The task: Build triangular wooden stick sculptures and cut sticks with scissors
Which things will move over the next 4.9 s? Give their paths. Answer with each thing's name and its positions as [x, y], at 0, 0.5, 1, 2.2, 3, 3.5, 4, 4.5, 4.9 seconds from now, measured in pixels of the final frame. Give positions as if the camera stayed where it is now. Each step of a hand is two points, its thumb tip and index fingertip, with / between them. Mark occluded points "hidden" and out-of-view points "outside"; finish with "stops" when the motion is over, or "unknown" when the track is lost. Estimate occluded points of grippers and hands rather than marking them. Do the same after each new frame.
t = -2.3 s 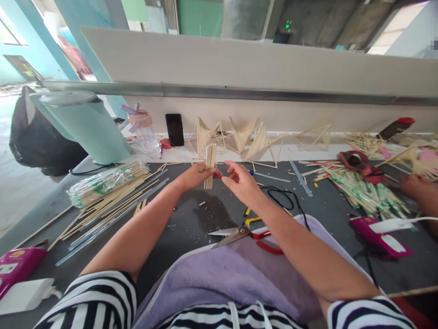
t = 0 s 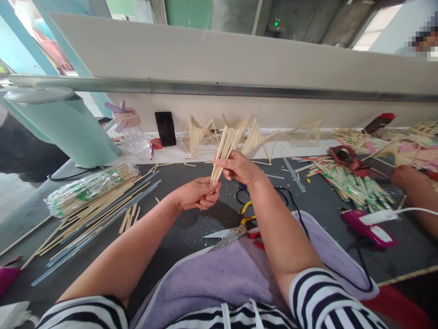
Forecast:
bundle of wooden sticks: [222, 155] [220, 162] [218, 155] [220, 158] [221, 160] [222, 160] [214, 167] [209, 174] [210, 170]
left hand: [219, 182]/[215, 190] [217, 184]/[220, 190] [217, 184]/[216, 189] [209, 193]/[212, 197] [209, 186]/[214, 196] [214, 194]/[216, 194] [214, 186]/[217, 187] [211, 193]/[213, 189] [212, 185]/[213, 185]
right hand: [217, 163]/[215, 162] [212, 161]/[215, 164] [209, 164]/[212, 166] [211, 166]/[214, 167] [214, 165]/[217, 166] [215, 163]/[219, 166] [206, 178]/[207, 174] [206, 179]/[209, 178] [205, 172]/[210, 172]

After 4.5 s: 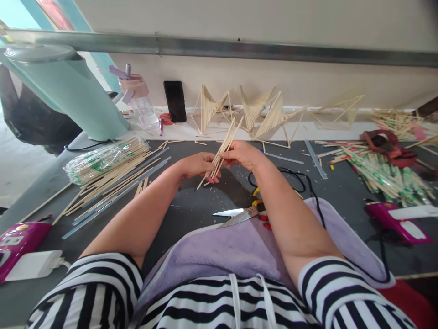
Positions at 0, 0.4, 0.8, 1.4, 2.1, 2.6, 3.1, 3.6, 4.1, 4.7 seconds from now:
bundle of wooden sticks: [222, 152] [223, 146] [221, 136] [216, 147] [234, 133] [231, 139] [225, 147] [214, 168] [220, 184] [220, 184]
single wooden stick: hidden hidden hidden hidden hidden hidden hidden hidden [213, 165] [208, 148]
left hand: [222, 172]/[224, 169] [224, 163]/[224, 164] [221, 157]/[222, 157] [221, 171]/[224, 163] [214, 147]/[221, 156] [215, 147]/[224, 161] [224, 161]/[220, 167] [211, 181]/[204, 181] [208, 181]/[201, 183] [194, 156]/[195, 161]
right hand: [217, 157]/[220, 156] [217, 149]/[222, 149] [215, 147]/[216, 146] [215, 157]/[213, 156] [217, 140]/[218, 143] [218, 141]/[221, 146] [215, 148]/[218, 153] [219, 156]/[226, 161] [223, 159]/[227, 159] [219, 148]/[223, 150]

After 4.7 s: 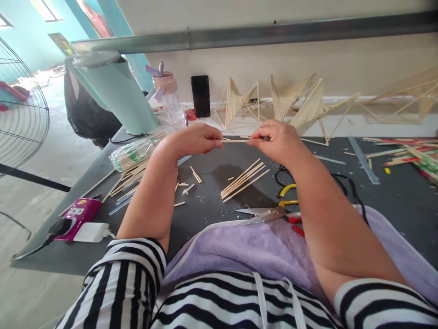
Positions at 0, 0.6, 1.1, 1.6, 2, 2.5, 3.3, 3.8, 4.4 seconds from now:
single wooden stick: [235, 141] [263, 136] [239, 121] [212, 99] [195, 156] [201, 164] [218, 117] [207, 103] [210, 121]
left hand: [221, 149]/[221, 154] [246, 157]/[247, 163] [238, 147]/[240, 145] [220, 105]/[224, 108] [201, 157]/[201, 152] [205, 168]/[206, 166] [223, 123]/[220, 128] [214, 110]/[213, 112] [215, 125]/[214, 126]
right hand: [247, 142]/[250, 144] [306, 83]/[292, 108] [312, 124]/[300, 126] [265, 157]/[256, 151] [223, 232]/[208, 231] [222, 239]/[210, 240] [218, 242]/[210, 237] [220, 242]/[214, 236] [223, 234]/[215, 228]

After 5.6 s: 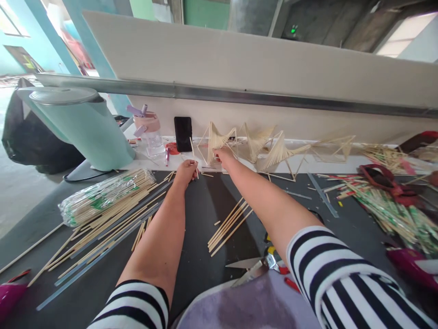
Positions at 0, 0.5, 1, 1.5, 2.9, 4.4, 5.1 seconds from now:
single wooden stick: [194, 159] [190, 156] [175, 143] [171, 160] [190, 195] [189, 202] [192, 198]
triangular wooden stick sculpture: [218, 143] [226, 147] [230, 167] [216, 183] [225, 176] [215, 180] [215, 179]
left hand: [199, 163]/[197, 166] [197, 162]/[195, 164] [186, 156]/[180, 158] [180, 164]/[175, 164] [197, 198]/[193, 195] [194, 202]/[191, 205] [196, 198]/[194, 203]
right hand: [212, 150]/[214, 150] [221, 156]/[224, 155] [222, 187]/[222, 183] [214, 200]/[214, 195] [219, 200]/[218, 195] [215, 208]/[216, 201] [215, 214]/[216, 216]

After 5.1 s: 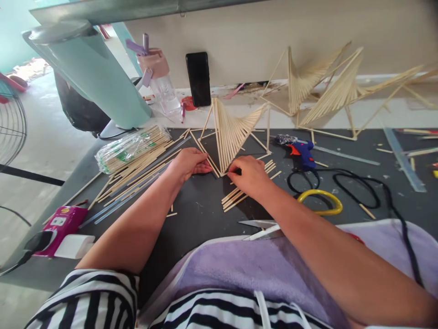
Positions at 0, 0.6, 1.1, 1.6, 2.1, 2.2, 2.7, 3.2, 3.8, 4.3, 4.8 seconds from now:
left hand: [209, 155]/[207, 159] [212, 155]/[209, 159] [213, 155]/[209, 159] [211, 155]/[209, 160] [211, 156]/[209, 160] [211, 156]/[209, 160] [212, 156]/[210, 160] [213, 178]/[213, 169] [216, 168]/[217, 167] [217, 169]/[216, 169] [218, 178]/[218, 168]

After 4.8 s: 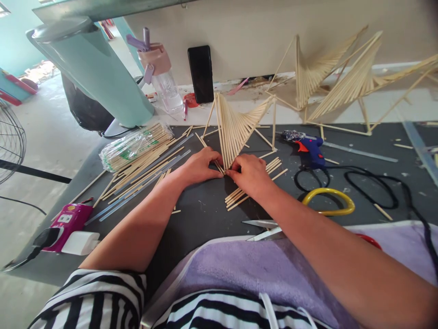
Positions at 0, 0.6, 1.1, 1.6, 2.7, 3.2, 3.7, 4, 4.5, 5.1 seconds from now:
single wooden stick: [209, 154] [210, 153] [209, 153] [209, 159] [209, 158] [210, 163] [204, 158] [196, 157] [211, 153] [208, 152]
left hand: [221, 176]/[221, 165] [218, 169]/[219, 161] [206, 157]/[212, 155] [207, 161]/[215, 160] [214, 160]/[214, 162] [211, 160]/[212, 159] [215, 152]/[215, 145] [201, 163]/[201, 157] [218, 156]/[215, 156] [214, 153]/[210, 154]

